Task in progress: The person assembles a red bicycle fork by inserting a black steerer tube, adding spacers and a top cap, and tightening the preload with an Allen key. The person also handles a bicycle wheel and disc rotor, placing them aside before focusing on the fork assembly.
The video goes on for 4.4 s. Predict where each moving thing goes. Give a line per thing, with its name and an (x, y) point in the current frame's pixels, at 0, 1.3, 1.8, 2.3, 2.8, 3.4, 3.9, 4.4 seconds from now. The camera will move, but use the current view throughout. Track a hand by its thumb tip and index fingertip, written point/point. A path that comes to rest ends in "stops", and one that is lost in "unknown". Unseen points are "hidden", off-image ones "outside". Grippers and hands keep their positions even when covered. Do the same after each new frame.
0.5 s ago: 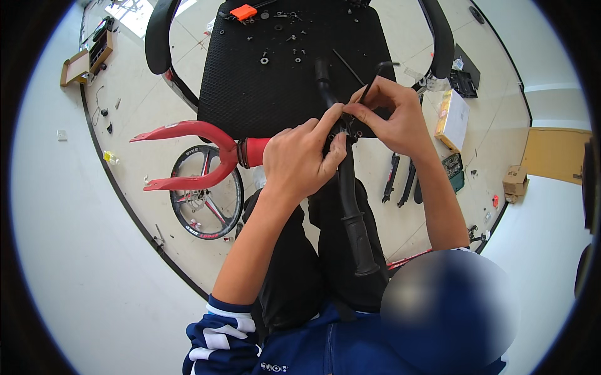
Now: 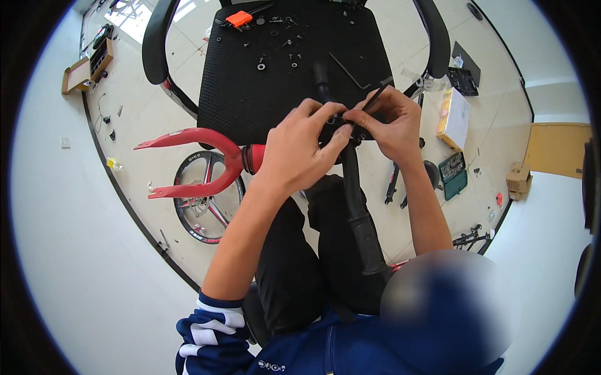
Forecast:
black Allen key: (375, 96) hidden hidden hidden (367, 99) (377, 87) (373, 88) (377, 78)
left hand: (348, 134)/(339, 112) (357, 120)/(358, 113) (355, 120)/(356, 114) (356, 120)/(357, 114) (356, 122)/(355, 112) (356, 119)/(354, 111) stops

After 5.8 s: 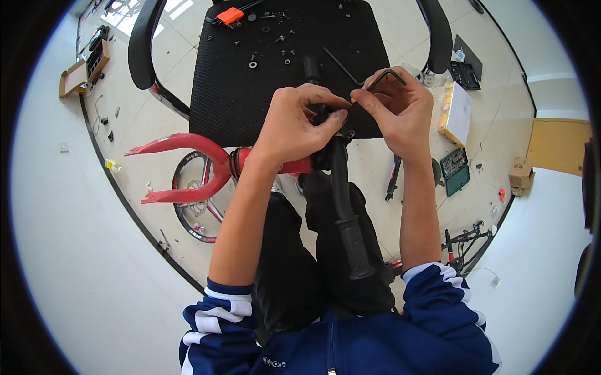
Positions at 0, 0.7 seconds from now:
black Allen key: (377, 82) (366, 79)
right hand: (357, 93)/(360, 79) (349, 91)/(347, 82)

